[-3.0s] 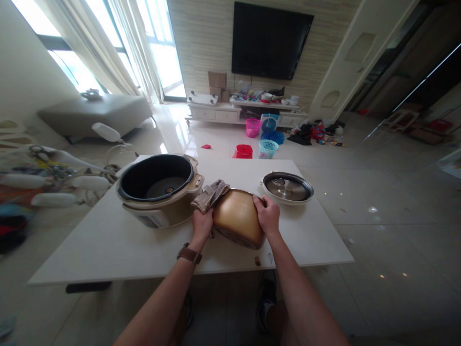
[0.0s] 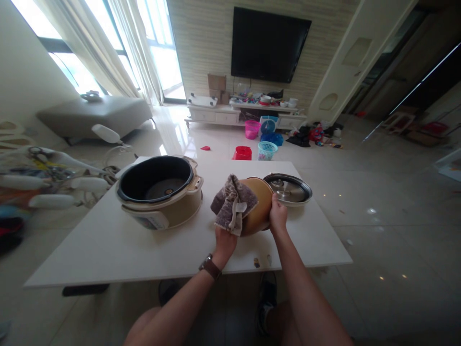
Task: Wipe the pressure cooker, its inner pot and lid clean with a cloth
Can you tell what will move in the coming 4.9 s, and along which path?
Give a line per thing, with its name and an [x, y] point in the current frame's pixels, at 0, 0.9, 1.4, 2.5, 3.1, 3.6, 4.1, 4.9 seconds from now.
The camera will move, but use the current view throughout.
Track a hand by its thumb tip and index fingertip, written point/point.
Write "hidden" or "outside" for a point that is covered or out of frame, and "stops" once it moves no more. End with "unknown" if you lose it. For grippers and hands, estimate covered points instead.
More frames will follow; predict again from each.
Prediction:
golden inner pot: [252, 206] [255, 202] [250, 206] [240, 206] stops
grey-brown cloth: [233, 204] [234, 208] hidden [205, 197] stops
left hand: [238, 218]/[237, 205] [240, 228]/[240, 217] unknown

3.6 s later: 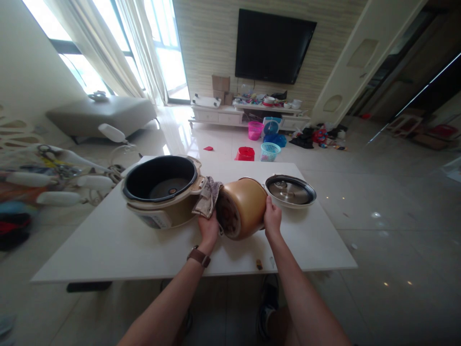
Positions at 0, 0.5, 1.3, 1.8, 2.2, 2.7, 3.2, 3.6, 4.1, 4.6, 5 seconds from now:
golden inner pot: [242, 208] [242, 207] [242, 207] [242, 207] [242, 207] [243, 208] [253, 204] [251, 205] [247, 203] [251, 202] [242, 200]
grey-brown cloth: [207, 197] [207, 197] [207, 198] [207, 197] [207, 197] [208, 199] [234, 207] [228, 193] [216, 199] [225, 204] [217, 207]
left hand: [214, 208]/[211, 200] [214, 208]/[212, 202] [214, 208]/[212, 201] [214, 208]/[212, 201] [214, 208]/[212, 202] [216, 209]/[213, 202] [244, 223]/[242, 213] [234, 211]/[235, 204] [222, 209]/[221, 200] [232, 218]/[231, 209] [226, 216]/[224, 208]
right hand: [269, 195]/[262, 209] [269, 195]/[262, 208] [269, 195]/[262, 209] [269, 195]/[261, 208] [269, 195]/[262, 209] [269, 195]/[262, 208] [273, 195]/[266, 209] [273, 195]/[267, 210] [271, 198]/[261, 205] [271, 198]/[265, 202] [254, 202]/[254, 207]

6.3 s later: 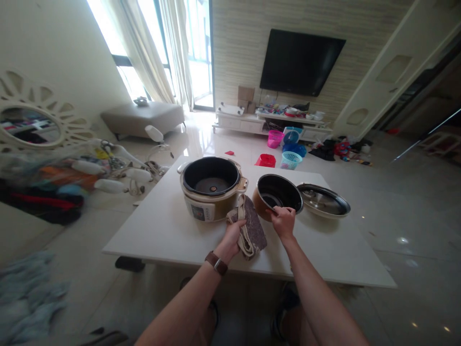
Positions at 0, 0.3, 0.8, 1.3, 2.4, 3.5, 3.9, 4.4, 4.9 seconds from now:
golden inner pot: [278, 197] [276, 198] [275, 182] stops
grey-brown cloth: [249, 226] [247, 226] [249, 227] [252, 252] [212, 262] [264, 224] [262, 203] [262, 228] [274, 203]
pressure cooker body: [212, 187] [212, 187] [212, 187] [212, 189] [257, 227] [255, 226] stops
left hand: [246, 221]/[249, 219] [246, 220]/[246, 216] [248, 220]/[246, 216] [255, 241]/[255, 228] [218, 247]/[210, 229] [258, 229]/[256, 228] [253, 206]/[252, 207] [252, 234]/[253, 236] [278, 210]/[274, 203]
right hand: [268, 208]/[272, 215] [266, 209]/[269, 215] [267, 188]/[269, 191] [215, 206]/[217, 194] [272, 255]/[276, 243] [303, 223]/[294, 222] [298, 223]/[295, 227] [297, 223]/[297, 228] [299, 223]/[297, 230]

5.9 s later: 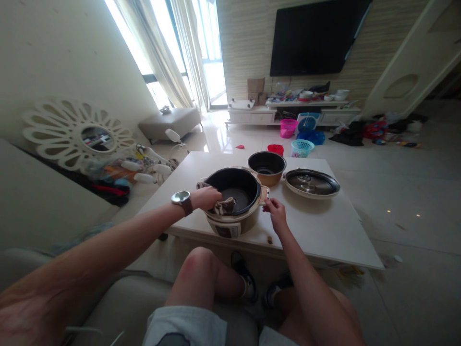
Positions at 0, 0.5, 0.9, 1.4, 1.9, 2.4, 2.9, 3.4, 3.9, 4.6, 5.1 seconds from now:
grey-brown cloth: [223, 205] [249, 179] [253, 192] [246, 189] [247, 192] [248, 195] [218, 191] [236, 201] [227, 194] [215, 185] [236, 176]
left hand: [214, 202]/[216, 207] [247, 189]/[251, 182] [240, 203]/[249, 203] [251, 196]/[253, 193] unknown
right hand: [264, 198]/[265, 205] [265, 198]/[266, 206] [264, 198]/[266, 206] [264, 197]/[266, 206] [264, 197]/[266, 207] [264, 198]/[266, 203] [261, 199]/[264, 197] [261, 199]/[264, 199] [260, 198]/[264, 200] [260, 198]/[264, 201] [260, 198]/[261, 196]

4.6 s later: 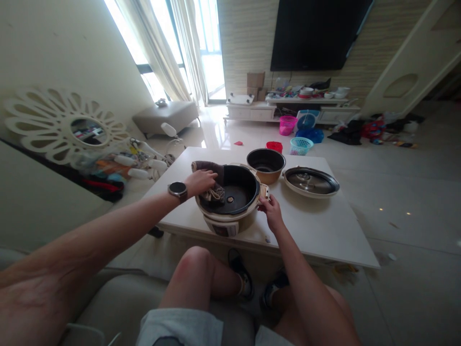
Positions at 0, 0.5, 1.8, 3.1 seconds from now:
grey-brown cloth: [212, 183] [235, 173] [257, 178] [247, 176]
left hand: [211, 184]/[209, 188] [238, 178]/[237, 180] [252, 191]/[258, 187] [250, 183]/[252, 179]

